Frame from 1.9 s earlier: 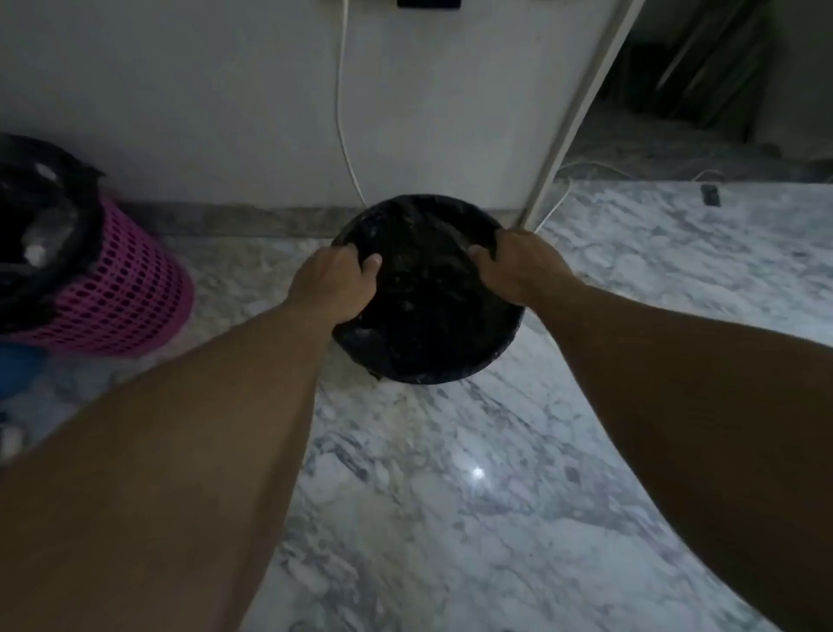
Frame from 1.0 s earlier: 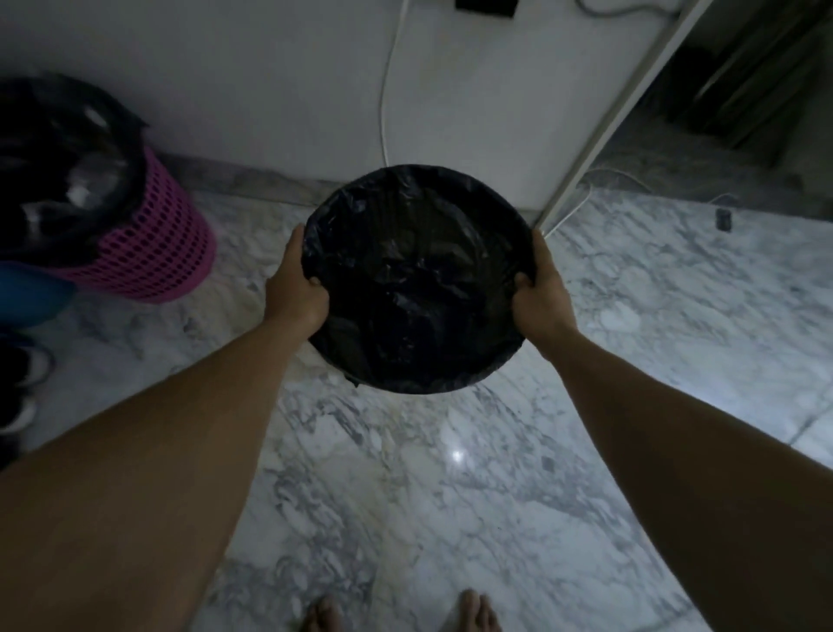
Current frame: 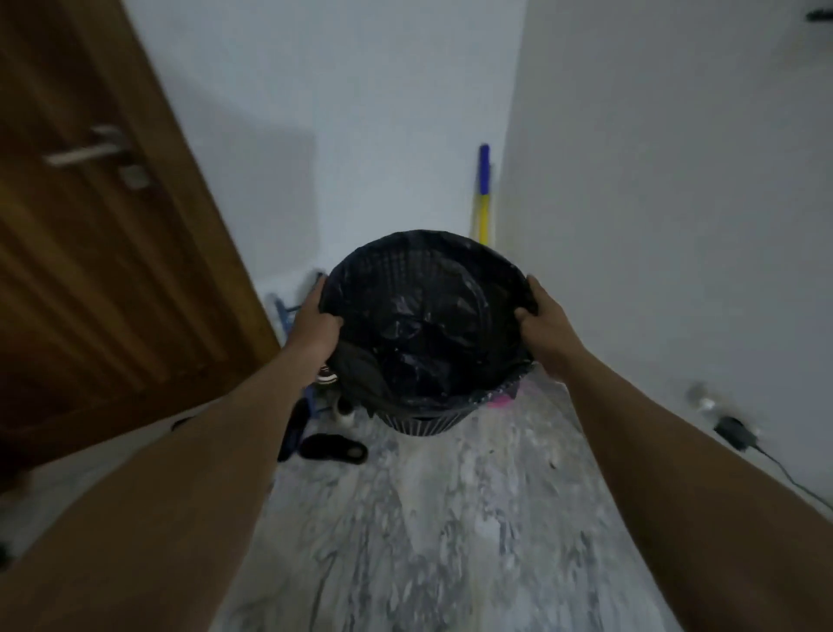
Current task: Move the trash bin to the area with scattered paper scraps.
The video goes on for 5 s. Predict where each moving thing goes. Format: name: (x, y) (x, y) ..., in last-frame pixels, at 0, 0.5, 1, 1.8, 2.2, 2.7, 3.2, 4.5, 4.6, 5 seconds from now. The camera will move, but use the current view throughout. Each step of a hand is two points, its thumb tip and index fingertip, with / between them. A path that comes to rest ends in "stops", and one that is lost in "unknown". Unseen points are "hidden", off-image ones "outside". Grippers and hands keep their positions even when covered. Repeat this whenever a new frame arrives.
black trash bin with liner: (427, 328) (95, 429) hidden hidden hidden hidden hidden hidden hidden hidden
left hand: (334, 318)/(329, 275) outside unknown
right hand: (519, 313)/(527, 279) (189, 326)/(182, 283) unknown

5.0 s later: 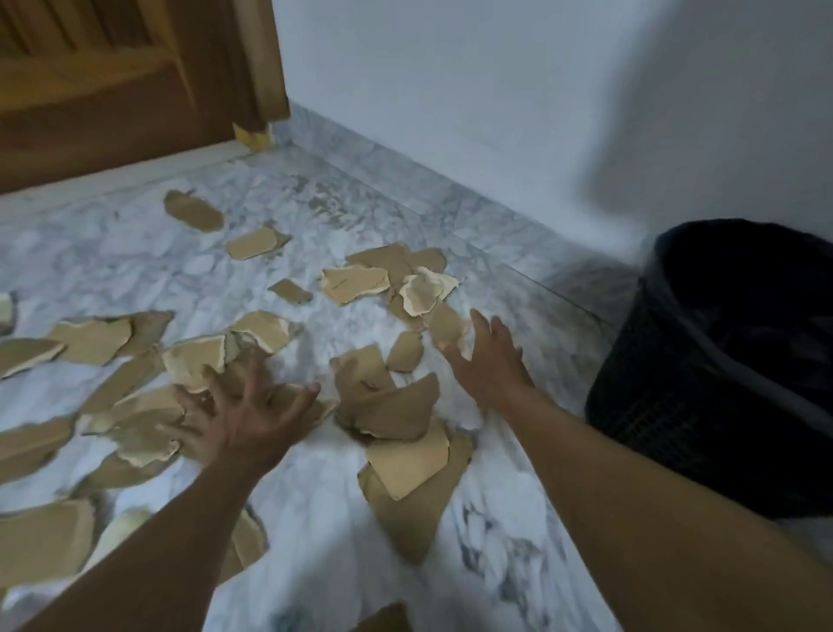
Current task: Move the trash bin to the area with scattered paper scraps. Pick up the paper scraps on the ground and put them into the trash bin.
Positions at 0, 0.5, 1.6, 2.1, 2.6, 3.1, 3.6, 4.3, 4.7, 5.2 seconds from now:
bunch of brown cardboard scraps: (341, 319) (335, 309) (279, 371) (326, 343) (829, 144) outside (808, 415) hidden hidden hidden
bunch of brown cardboard scraps: hidden hidden hidden hidden hidden hidden (406, 519) (179, 551) (125, 566) (155, 566)
left hand: (317, 382)/(255, 345) (308, 358)/(258, 351) (253, 357)/(240, 342) (308, 322)/(310, 301) (782, 97)/(801, 96) (813, 225)/(828, 218) (397, 317)/(389, 297) (101, 542)/(26, 507) (111, 521)/(81, 487) (105, 533)/(54, 522)
right hand: (445, 341)/(475, 311) (396, 256)/(417, 241) (301, 336)/(311, 321) (352, 283)/(350, 279) outside/(805, 76) outside (603, 279)/(609, 246) (300, 477)/(340, 408) (183, 467)/(192, 427) (217, 478)/(261, 445)

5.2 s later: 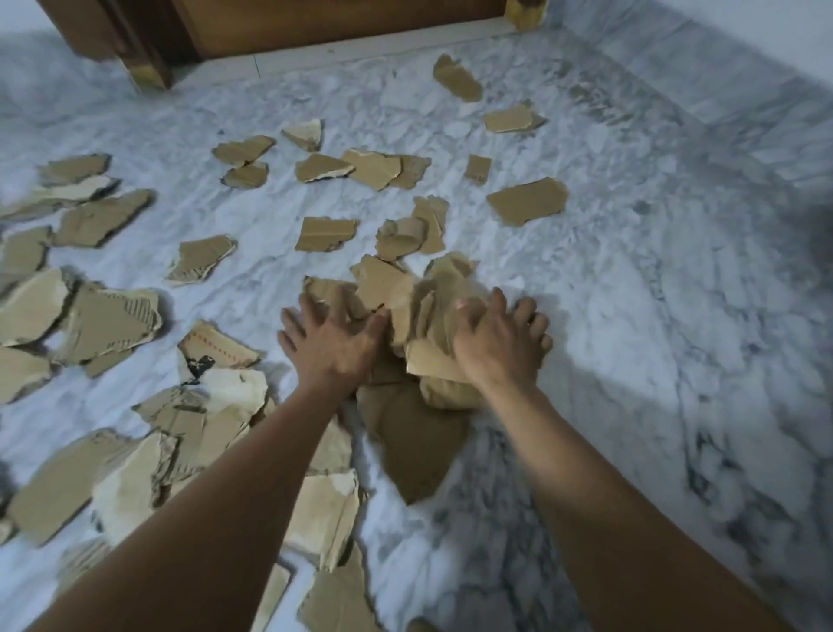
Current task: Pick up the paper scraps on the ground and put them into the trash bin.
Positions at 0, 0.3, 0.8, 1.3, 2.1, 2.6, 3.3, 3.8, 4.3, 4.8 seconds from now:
bunch of brown cardboard scraps: (414, 345) (399, 356) (427, 376) outside outside hidden hidden hidden hidden hidden
bunch of brown and cream cardboard scraps: (176, 476) (176, 476) (176, 476) hidden hidden hidden (256, 603) (206, 539) (146, 618) (169, 533)
left hand: (380, 308)/(342, 290) (387, 321)/(347, 296) (412, 351)/(393, 301) outside/(832, 38) outside outside (139, 588)/(41, 543) (166, 483)/(145, 449) outside (166, 569)/(62, 500)
right hand: (467, 302)/(498, 295) (447, 291)/(454, 297) (435, 338)/(439, 305) outside outside outside (433, 483)/(488, 411) (230, 432)/(289, 366) (154, 443)/(199, 360) (231, 432)/(257, 382)

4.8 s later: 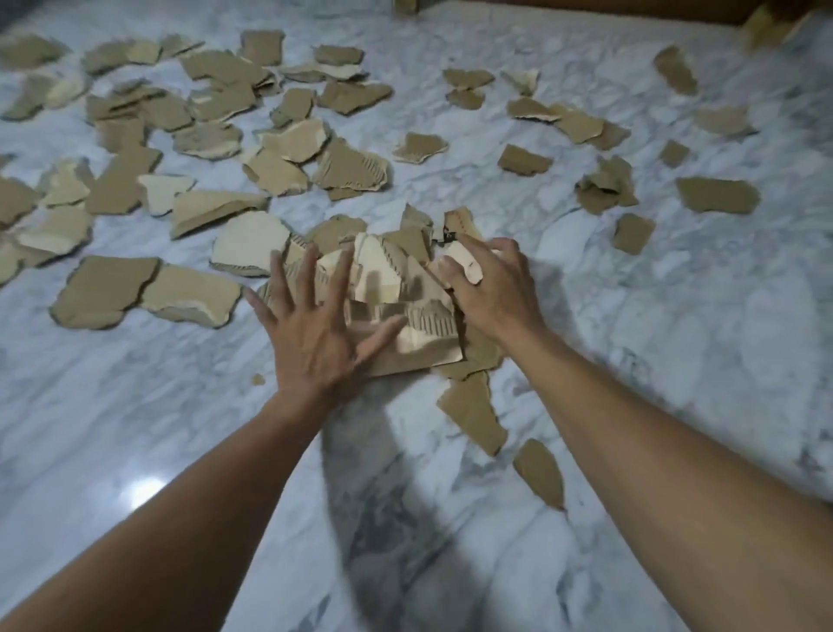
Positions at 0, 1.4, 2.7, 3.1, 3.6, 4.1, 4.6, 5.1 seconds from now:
bunch of brown and cream cardboard scraps: (397, 300) (585, 265) outside hidden hidden hidden hidden hidden
bunch of brown cardboard scraps: hidden hidden hidden (555, 401) (486, 312) (547, 238) (560, 215) (538, 228)
left hand: (399, 314)/(347, 247) (620, 191)/(557, 151) outside (619, 271)/(584, 241) (487, 324)/(452, 260) (561, 244)/(519, 198) (563, 199)/(511, 169) (515, 183)/(490, 177)
right hand: (447, 258)/(461, 240) (628, 191)/(631, 187) unknown

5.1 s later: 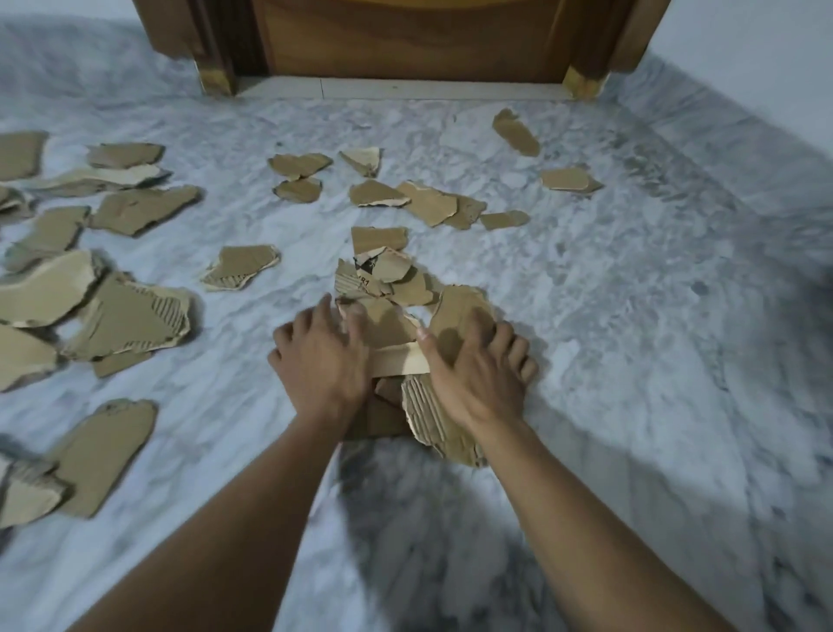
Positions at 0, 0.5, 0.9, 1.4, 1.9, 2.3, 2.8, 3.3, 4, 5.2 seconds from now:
black trash bin with liner: outside outside outside outside outside outside outside outside (756, 265) (704, 257)
bunch of brown cardboard scraps: (404, 354) (393, 359) (383, 379) (365, 373) (490, 305) outside outside (765, 208) stops
left hand: (359, 308)/(332, 297) (365, 289)/(365, 288) (397, 391)/(303, 348) (354, 382)/(330, 406) (585, 322)/(548, 332) unknown
right hand: (426, 326)/(476, 306) (400, 299)/(451, 270) (381, 325)/(402, 307) (393, 361)/(390, 366) (604, 309)/(601, 289) unknown

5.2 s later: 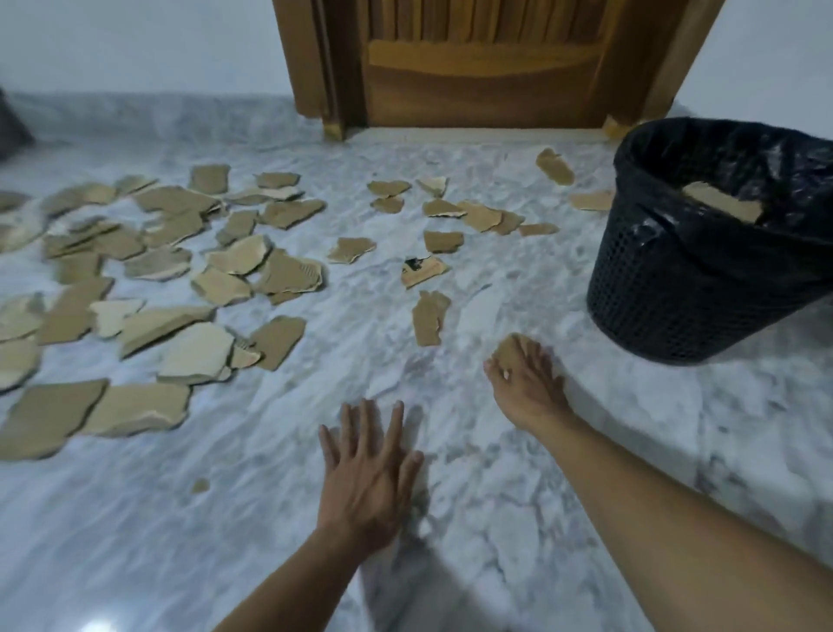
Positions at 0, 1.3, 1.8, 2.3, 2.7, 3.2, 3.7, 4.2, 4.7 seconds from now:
bunch of brown cardboard scraps: (391, 267) (414, 220) (393, 217) (365, 220) (350, 228) (357, 237) (354, 245) (379, 264) (366, 267)
left hand: (418, 448)/(394, 396) (418, 248)/(381, 219) (416, 234)/(374, 210) (341, 223)/(320, 213) (332, 229)/(307, 224) (338, 222)/(321, 217) (370, 274)/(321, 257) (352, 243)/(329, 233) (369, 253)/(354, 252)
right hand: (490, 356)/(517, 334) (473, 205)/(499, 192) (419, 219)/(423, 222) (374, 227)/(402, 211) (371, 226)/(381, 218) (359, 208)/(372, 209) (353, 234)/(377, 228) (425, 258)/(466, 263) (381, 261)/(403, 263)

